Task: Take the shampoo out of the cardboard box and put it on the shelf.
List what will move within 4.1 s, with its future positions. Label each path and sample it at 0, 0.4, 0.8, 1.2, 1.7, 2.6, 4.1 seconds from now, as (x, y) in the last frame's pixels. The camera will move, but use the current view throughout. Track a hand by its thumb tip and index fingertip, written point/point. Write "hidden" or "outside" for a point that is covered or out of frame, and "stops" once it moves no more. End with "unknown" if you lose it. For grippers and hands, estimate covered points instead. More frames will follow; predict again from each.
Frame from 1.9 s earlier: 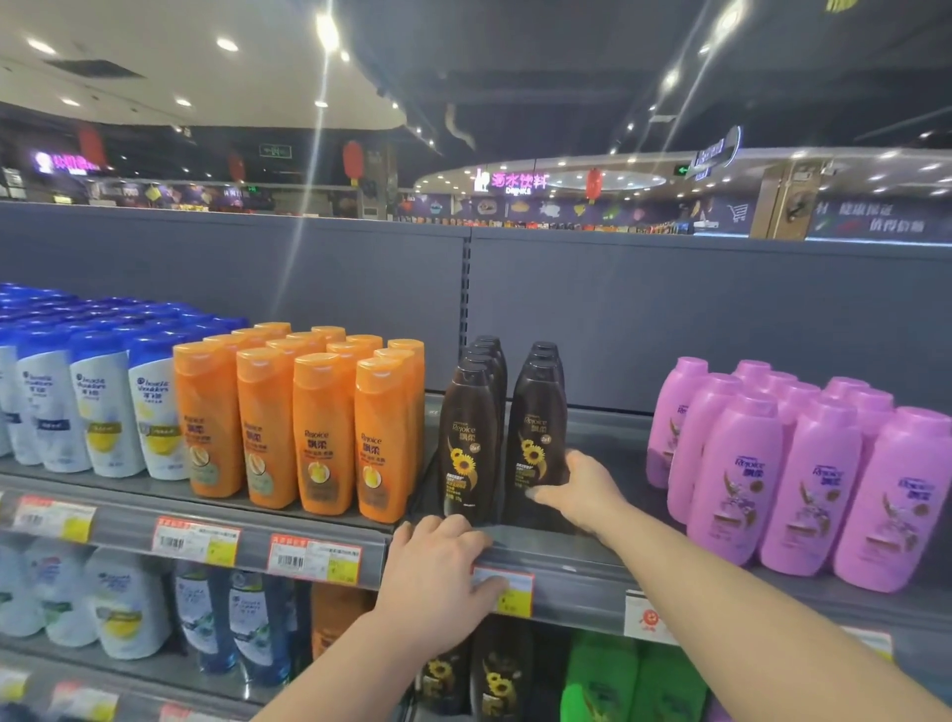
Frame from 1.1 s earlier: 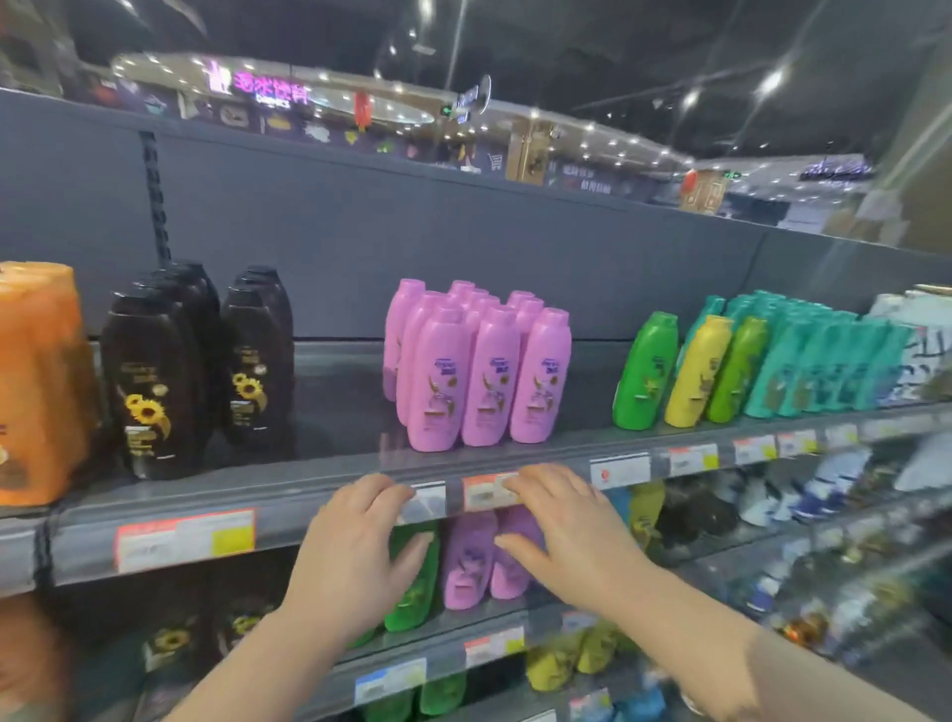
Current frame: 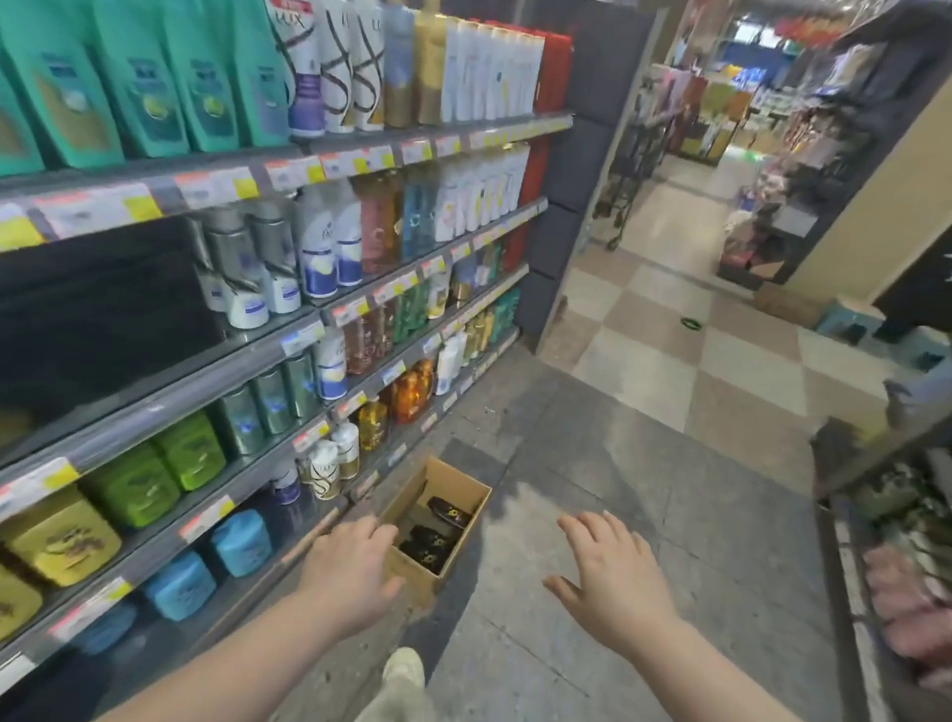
black sunflower shampoo bottle: (419, 557) (419, 557) (419, 557) (419, 557) (419, 557) (407, 562) (382, 305)
left hand: (411, 569)/(398, 522) (447, 419)/(431, 401) (440, 440)/(419, 435) (452, 484)/(430, 485) (430, 544)/(411, 543) (428, 553)/(411, 543) (375, 471)/(302, 485)
right hand: (539, 568)/(553, 509) (514, 424)/(519, 398) (495, 421)/(484, 407) (471, 451)/(461, 444) (440, 540)/(432, 534) (411, 577)/(411, 569) (404, 349)/(341, 322)

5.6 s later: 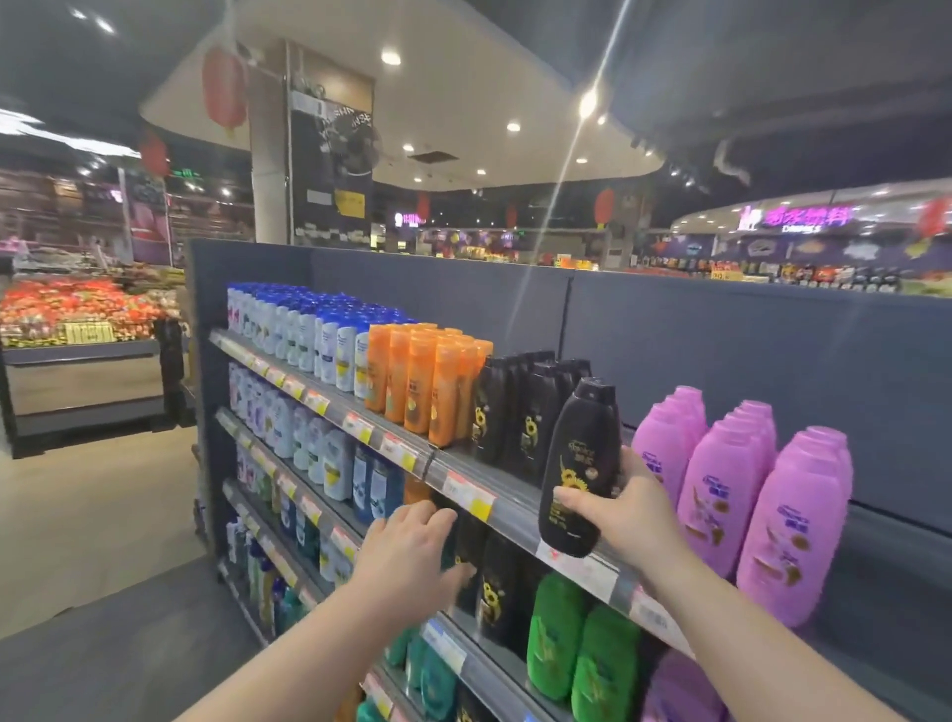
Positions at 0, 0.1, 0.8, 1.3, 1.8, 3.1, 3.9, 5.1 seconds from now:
black sunflower shampoo bottle: (580, 466) (572, 451) (523, 428) (517, 421) (518, 421) hidden hidden hidden
left hand: (476, 559)/(456, 509) (481, 529)/(463, 486) (472, 479)/(478, 461) stops
right hand: (552, 492)/(579, 457) (546, 473)/(572, 439) (505, 445)/(543, 428) (510, 467)/(536, 459) (513, 468)/(539, 458) unknown

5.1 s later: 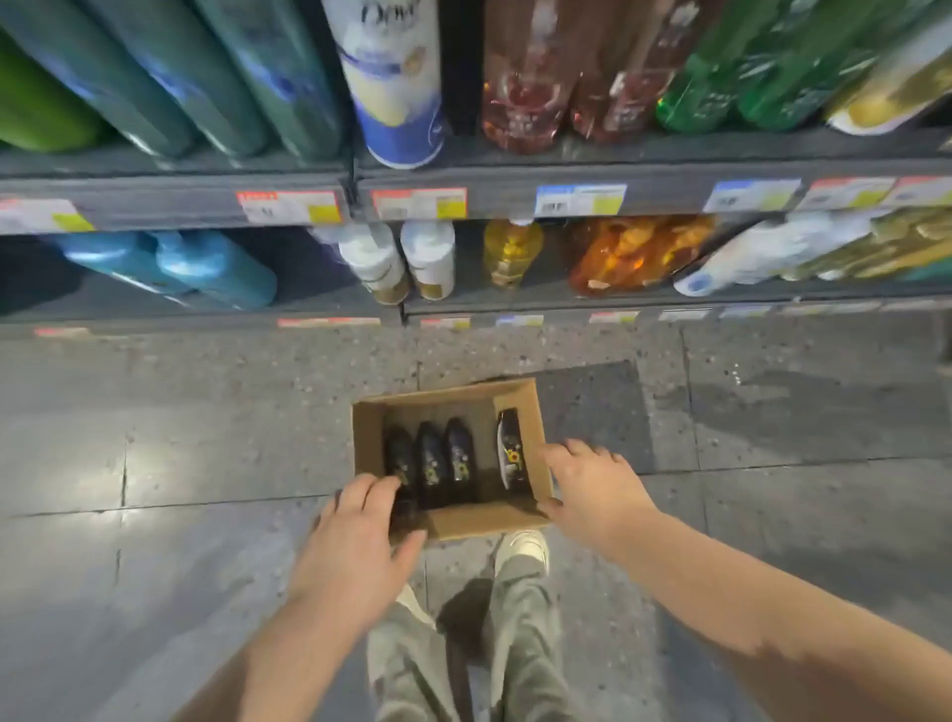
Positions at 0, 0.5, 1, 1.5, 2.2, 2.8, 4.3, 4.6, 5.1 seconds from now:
black sunflower shampoo bottle: (461, 456) (461, 456) (461, 456) (472, 452) (396, 498) hidden hidden hidden hidden
left hand: (421, 518)/(396, 465) (415, 497)/(395, 464) (421, 495)/(399, 457) (421, 495)/(400, 457) (276, 663)/(193, 573) unknown
right hand: (538, 495)/(535, 447) (481, 472)/(482, 447) (454, 461)/(476, 449) (468, 457)/(482, 441) (369, 534)/(381, 462) unknown

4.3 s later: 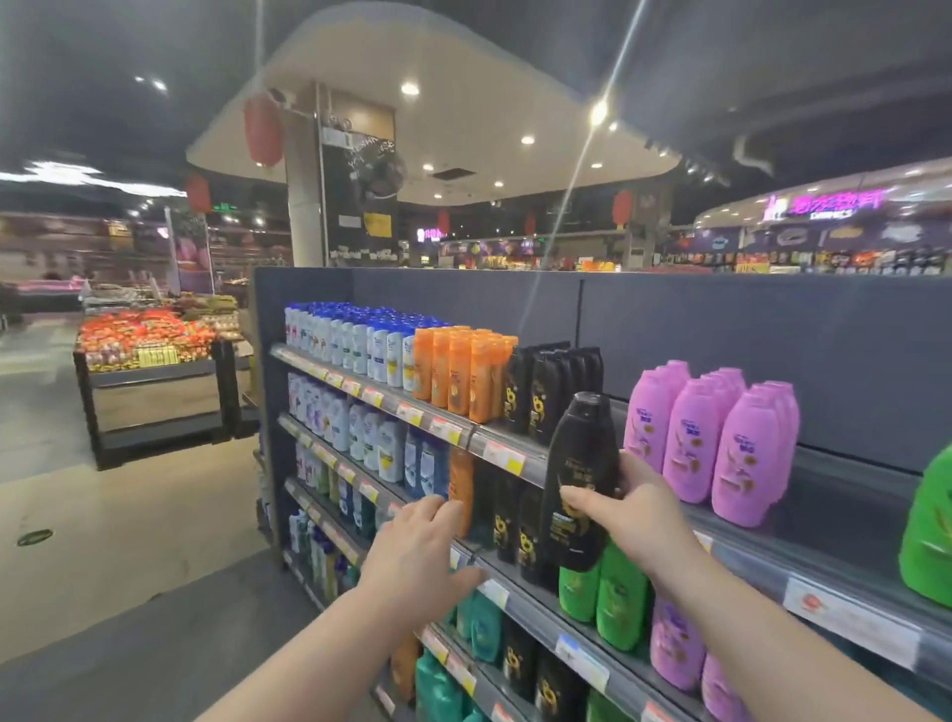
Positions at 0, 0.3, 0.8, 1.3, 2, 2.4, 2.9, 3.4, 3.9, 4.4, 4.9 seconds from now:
black sunflower shampoo bottle: (580, 481) (583, 426) (587, 401) (597, 408) (604, 405) (587, 399) stops
left hand: (490, 562)/(467, 499) (517, 492)/(505, 448) (542, 462)/(545, 441) (544, 460)/(550, 450) (543, 459)/(549, 448) (538, 461)/(549, 446) (563, 526)/(579, 496) outside unknown
right hand: (561, 491)/(575, 466) (569, 435)/(581, 420) (576, 403)/(595, 397) (583, 425)/(610, 415) (587, 438)/(615, 425) (576, 429)/(612, 405) (626, 531)/(659, 487) unknown

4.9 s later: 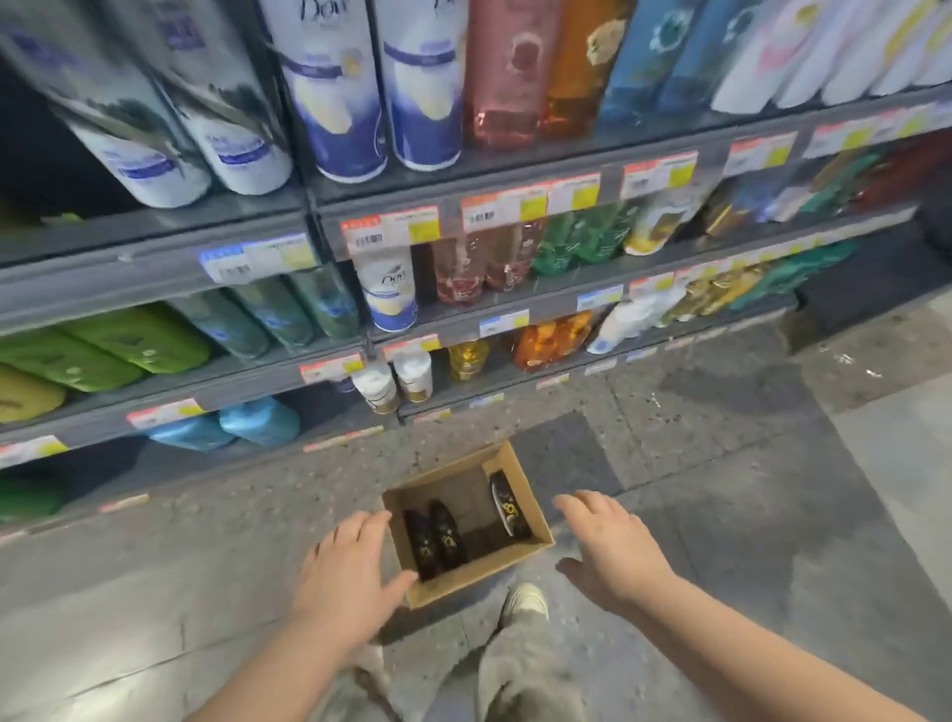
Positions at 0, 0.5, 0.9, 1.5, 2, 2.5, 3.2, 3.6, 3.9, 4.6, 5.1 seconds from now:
black sunflower shampoo bottle: (446, 534) (446, 534) (446, 534) (448, 527) (480, 497) (475, 547) hidden hidden hidden hidden hidden
left hand: (417, 558)/(386, 496) (448, 554)/(423, 523) (428, 554)/(418, 525) (431, 563)/(423, 533) (441, 557)/(416, 521) (349, 660)/(264, 600) unknown
right hand: (553, 554)/(552, 494) (482, 528)/(479, 507) (453, 539)/(457, 520) (440, 534)/(453, 517) (468, 507)/(487, 482) (447, 550)/(461, 495) unknown

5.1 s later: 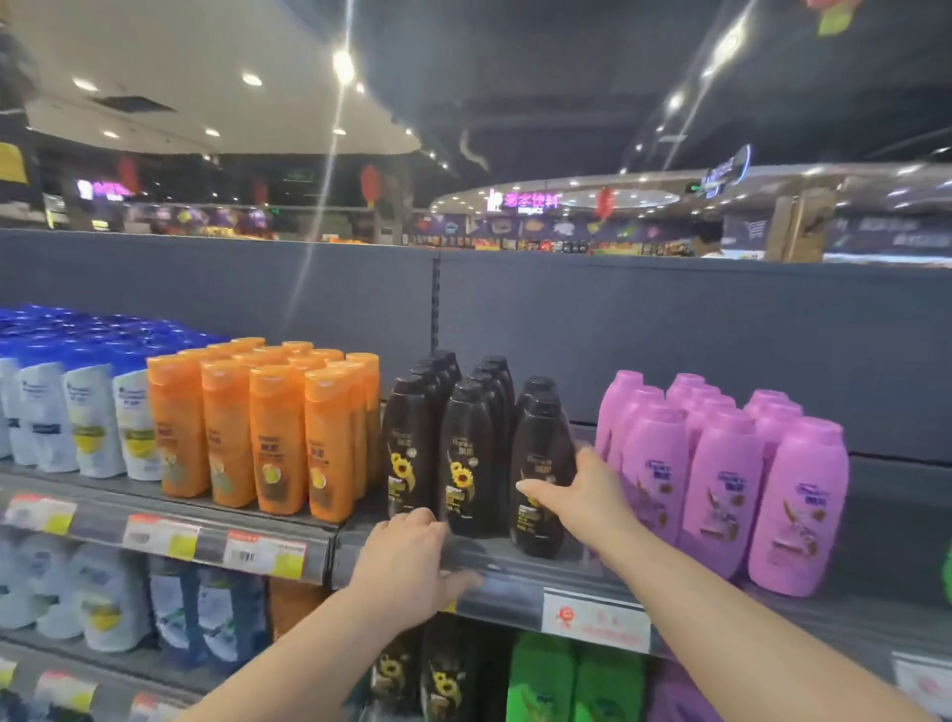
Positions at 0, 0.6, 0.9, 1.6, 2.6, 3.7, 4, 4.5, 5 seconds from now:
left hand: (483, 569)/(449, 536) (483, 564)/(461, 539) (482, 564)/(460, 535) outside/(717, 718) unknown
right hand: (515, 477)/(547, 454) (522, 526)/(548, 494) (522, 526)/(551, 493) outside/(848, 720) unknown

